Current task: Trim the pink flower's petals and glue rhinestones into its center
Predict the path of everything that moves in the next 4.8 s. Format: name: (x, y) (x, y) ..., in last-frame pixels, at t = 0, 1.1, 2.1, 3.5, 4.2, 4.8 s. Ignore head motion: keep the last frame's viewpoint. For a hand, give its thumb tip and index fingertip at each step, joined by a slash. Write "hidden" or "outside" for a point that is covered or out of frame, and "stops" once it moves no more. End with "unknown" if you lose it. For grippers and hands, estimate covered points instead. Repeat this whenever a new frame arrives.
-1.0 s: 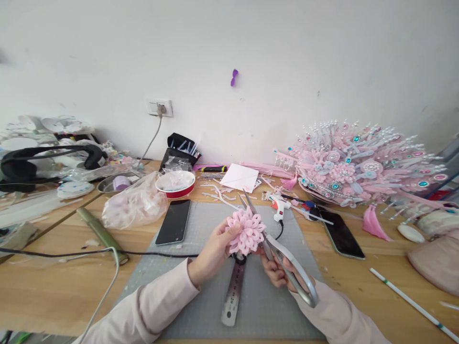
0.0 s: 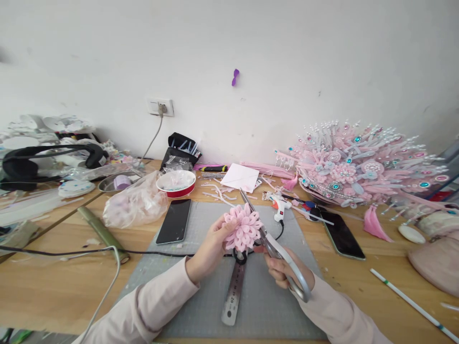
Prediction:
left hand: (241, 220)/(246, 215) (235, 215)/(246, 218) (233, 212)/(242, 213) (237, 217)/(248, 221) stops
right hand: (268, 261)/(255, 252) (275, 261)/(256, 252) (279, 259)/(259, 257) (277, 262)/(259, 254) (274, 264)/(259, 254) (271, 263)/(259, 254)

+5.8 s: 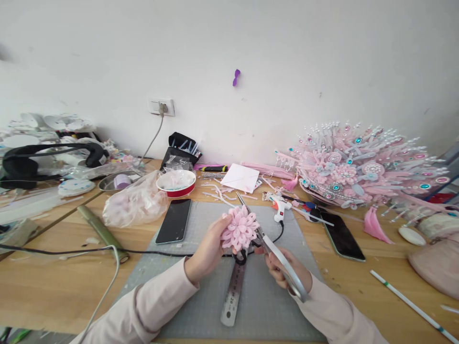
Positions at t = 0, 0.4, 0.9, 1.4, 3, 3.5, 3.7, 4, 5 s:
pink fabric flower: (240, 229) (235, 218) (223, 206) (217, 201) (224, 208) (221, 207) (222, 208) stops
large silver scissors: (270, 245) (276, 237) (276, 239) (274, 246) (271, 249) stops
left hand: (235, 214)/(248, 217) (242, 222)/(235, 210) (227, 208)/(225, 201) (219, 200)/(217, 193) (228, 206)/(225, 202) (225, 204)/(221, 198) (227, 205)/(222, 199) (229, 206)/(223, 200) (229, 208)/(223, 201)
right hand: (265, 259)/(255, 255) (276, 241)/(260, 248) (287, 251)/(259, 248) (284, 258)/(257, 255) (272, 268)/(253, 259) (290, 264)/(257, 263) (287, 270)/(256, 265) (285, 270)/(255, 261) (270, 268)/(253, 261)

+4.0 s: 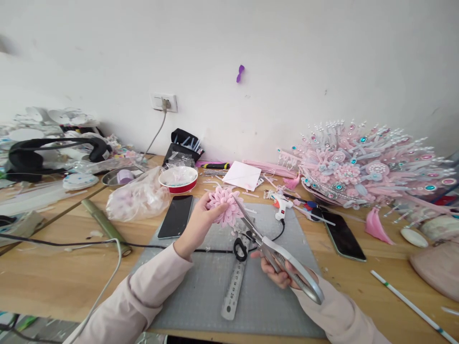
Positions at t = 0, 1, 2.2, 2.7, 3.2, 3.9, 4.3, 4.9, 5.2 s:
pink fabric flower: (225, 205) (226, 206) (224, 205) (223, 204) (216, 197) (227, 208) (228, 209) stops
large silver scissors: (273, 248) (273, 249) (270, 250) (270, 249) (278, 238) (277, 244) stops
left hand: (231, 203)/(225, 197) (231, 205)/(226, 198) (228, 202)/(224, 194) (226, 200)/(223, 194) (219, 198)/(212, 195) (230, 204)/(226, 195) (231, 205)/(227, 200) (234, 207)/(230, 201) (234, 208)/(229, 203)
right hand: (286, 268)/(256, 258) (271, 265)/(254, 258) (270, 279)/(251, 257) (277, 280)/(251, 256) (295, 256)/(261, 249) (289, 265)/(257, 249) (288, 265)/(258, 250) (269, 258)/(253, 249) (274, 264)/(256, 249)

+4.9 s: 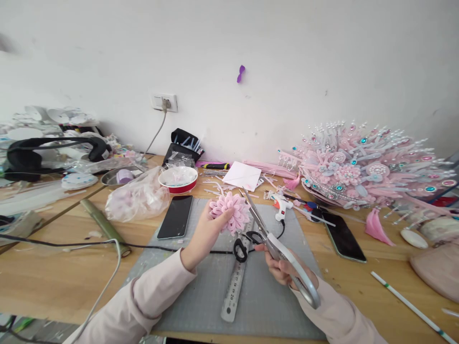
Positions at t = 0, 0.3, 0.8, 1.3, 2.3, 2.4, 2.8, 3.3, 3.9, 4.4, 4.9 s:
pink fabric flower: (229, 211) (230, 212) (229, 211) (242, 223) (249, 236) (248, 233) (222, 202) (216, 197) (222, 203) (220, 202) (224, 204)
large silver scissors: (277, 245) (276, 243) (277, 238) (285, 232) (285, 230) (286, 231) (282, 236) (270, 248) (270, 250) stops
left hand: (234, 208)/(230, 202) (234, 209)/(229, 204) (232, 207)/(227, 201) (244, 223)/(238, 218) (253, 235)/(246, 230) (251, 231)/(245, 227) (225, 200)/(221, 191) (219, 196)/(215, 189) (226, 201)/(222, 195) (225, 200)/(222, 191) (228, 203)/(222, 199)
right hand: (269, 260)/(253, 250) (274, 266)/(256, 250) (281, 254)/(261, 246) (270, 242)/(275, 243) (268, 239)/(277, 244) (273, 239)/(277, 246) (289, 242)/(261, 247) (284, 263)/(254, 259) (275, 270)/(254, 262) (280, 270)/(253, 259) (272, 269)/(250, 258)

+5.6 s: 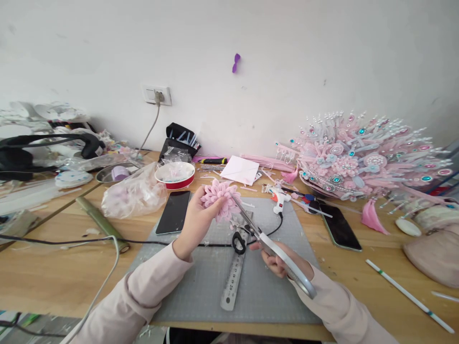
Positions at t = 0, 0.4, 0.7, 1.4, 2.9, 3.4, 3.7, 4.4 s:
pink fabric flower: (221, 199) (221, 199) (221, 200) (219, 198) (251, 243) (253, 243) (238, 220) (224, 206)
large silver scissors: (269, 244) (269, 243) (269, 244) (268, 244) (291, 220) (296, 221) (294, 226) (273, 236)
left hand: (227, 197)/(221, 193) (227, 199)/(221, 194) (227, 198)/(221, 195) (224, 195)/(221, 189) (259, 243)/(254, 231) (258, 238)/(260, 232) (242, 214)/(243, 207) (226, 199)/(231, 192)
right hand: (268, 261)/(250, 252) (266, 260)/(251, 251) (259, 249)/(250, 250) (265, 261)/(250, 251) (267, 240)/(281, 238) (273, 235)/(281, 235) (290, 227)/(275, 241) (274, 256)/(253, 241)

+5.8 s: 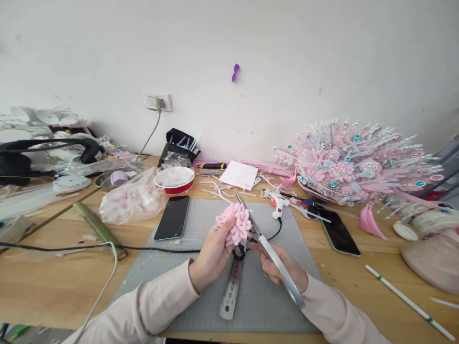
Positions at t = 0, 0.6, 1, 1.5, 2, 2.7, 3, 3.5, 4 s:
pink fabric flower: (235, 225) (234, 223) (225, 210) (222, 206) (225, 212) (219, 212) stops
large silver scissors: (267, 245) (267, 242) (275, 237) (273, 244) (270, 246) stops
left hand: (235, 217)/(240, 210) (234, 215)/(240, 210) (229, 206)/(232, 200) (226, 201)/(229, 199) (229, 205)/(233, 205) (225, 205)/(224, 204) stops

